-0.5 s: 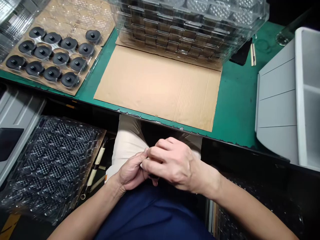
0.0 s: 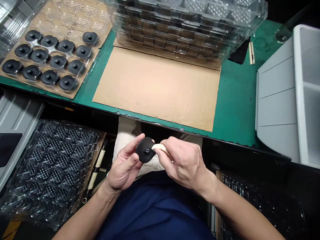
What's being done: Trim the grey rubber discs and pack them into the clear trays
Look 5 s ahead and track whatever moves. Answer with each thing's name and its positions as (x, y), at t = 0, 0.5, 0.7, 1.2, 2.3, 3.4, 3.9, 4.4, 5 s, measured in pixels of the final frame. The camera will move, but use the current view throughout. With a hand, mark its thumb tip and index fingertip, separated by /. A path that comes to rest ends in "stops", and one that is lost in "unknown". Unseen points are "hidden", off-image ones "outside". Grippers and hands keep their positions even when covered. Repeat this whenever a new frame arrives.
grey rubber disc: (146, 150) (146, 164) (146, 156) (143, 145) (144, 155) (149, 157) (150, 167) (146, 151) (143, 148)
cream wedge-shaped sponge: (158, 147) (148, 157) (144, 154) (151, 158) (153, 161) (160, 152) (153, 159) (157, 147) (151, 156)
left hand: (139, 153)/(142, 136) (141, 149)/(150, 158) (140, 148)/(150, 144) (143, 154)/(138, 132) (138, 147)/(146, 141) (144, 149)/(152, 144) (148, 152)/(154, 163) (141, 151)/(145, 136) (145, 160)/(132, 138)
right hand: (158, 152)/(162, 157) (149, 164)/(153, 157) (150, 157)/(152, 154) (151, 157)/(153, 158) (153, 162)/(160, 165) (159, 157)/(164, 158) (156, 162)/(159, 160) (156, 152)/(162, 158) (151, 158)/(158, 165)

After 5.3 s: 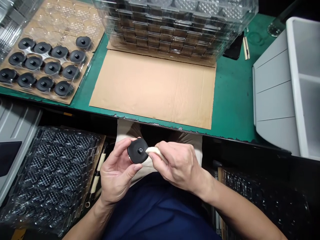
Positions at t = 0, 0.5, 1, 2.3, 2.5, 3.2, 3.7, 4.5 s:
grey rubber disc: (138, 151) (144, 157) (150, 156) (146, 157) (147, 161) (150, 155) (153, 155) (154, 157)
cream wedge-shaped sponge: (154, 151) (179, 99) (184, 93) stops
left hand: (142, 162)/(129, 141) (137, 168)/(135, 137) (147, 152)/(149, 140) (155, 152)/(150, 137) (149, 144)/(152, 142) (155, 171)/(148, 139) (148, 160)/(151, 148) (144, 159)/(150, 150)
right hand: (152, 153)/(162, 161) (184, 110)/(180, 101) (157, 154)/(160, 170) (156, 157)/(150, 173) (153, 158)/(152, 173) (170, 143)/(158, 158) (159, 161)/(153, 161) (162, 156)/(153, 155)

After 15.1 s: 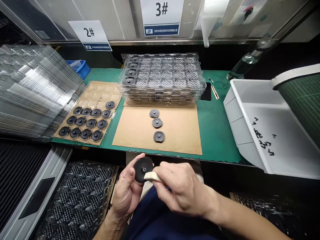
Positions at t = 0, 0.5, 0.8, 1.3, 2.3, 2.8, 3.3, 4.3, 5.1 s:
cream wedge-shaped sponge: (152, 177) (159, 169) (157, 161) (155, 165) (158, 164) (146, 172) (144, 170) (146, 160) (142, 174)
grey rubber disc: (143, 169) (142, 173) (146, 171) (147, 171) (148, 169) (147, 174) (145, 174) (139, 169) (128, 167)
left hand: (133, 165)/(141, 154) (133, 161)/(147, 158) (137, 162)/(148, 156) (139, 161)/(151, 157) (138, 162)/(151, 156) (141, 158)/(155, 164) (140, 158)/(153, 163) (130, 161)/(142, 157) (121, 172)/(123, 155)
right hand: (157, 179)/(162, 184) (160, 172)/(164, 176) (161, 169)/(160, 172) (160, 172)/(162, 177) (159, 170)/(160, 173) (153, 172)/(154, 171) (150, 168)/(150, 169) (147, 164)/(150, 167) (141, 175)/(149, 180)

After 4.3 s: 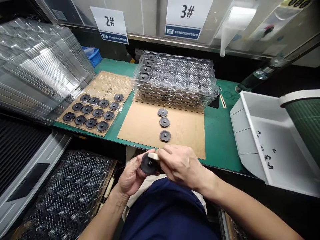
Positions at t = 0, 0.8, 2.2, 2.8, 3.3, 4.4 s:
cream wedge-shaped sponge: (154, 156) (149, 170) (152, 159) (148, 169) (156, 166) (151, 159)
grey rubber disc: (150, 163) (141, 160) (148, 166) (150, 174) (144, 164) (140, 160)
left hand: (142, 155)/(152, 153) (135, 163)/(136, 147) (141, 158)/(150, 153) (147, 158)/(157, 166) (137, 156)/(145, 151) (139, 169)/(134, 150)
right hand: (160, 160)/(161, 163) (154, 170)/(161, 176) (156, 163)/(160, 166) (157, 166)/(155, 163) (161, 167)/(167, 170) (156, 168)/(159, 173)

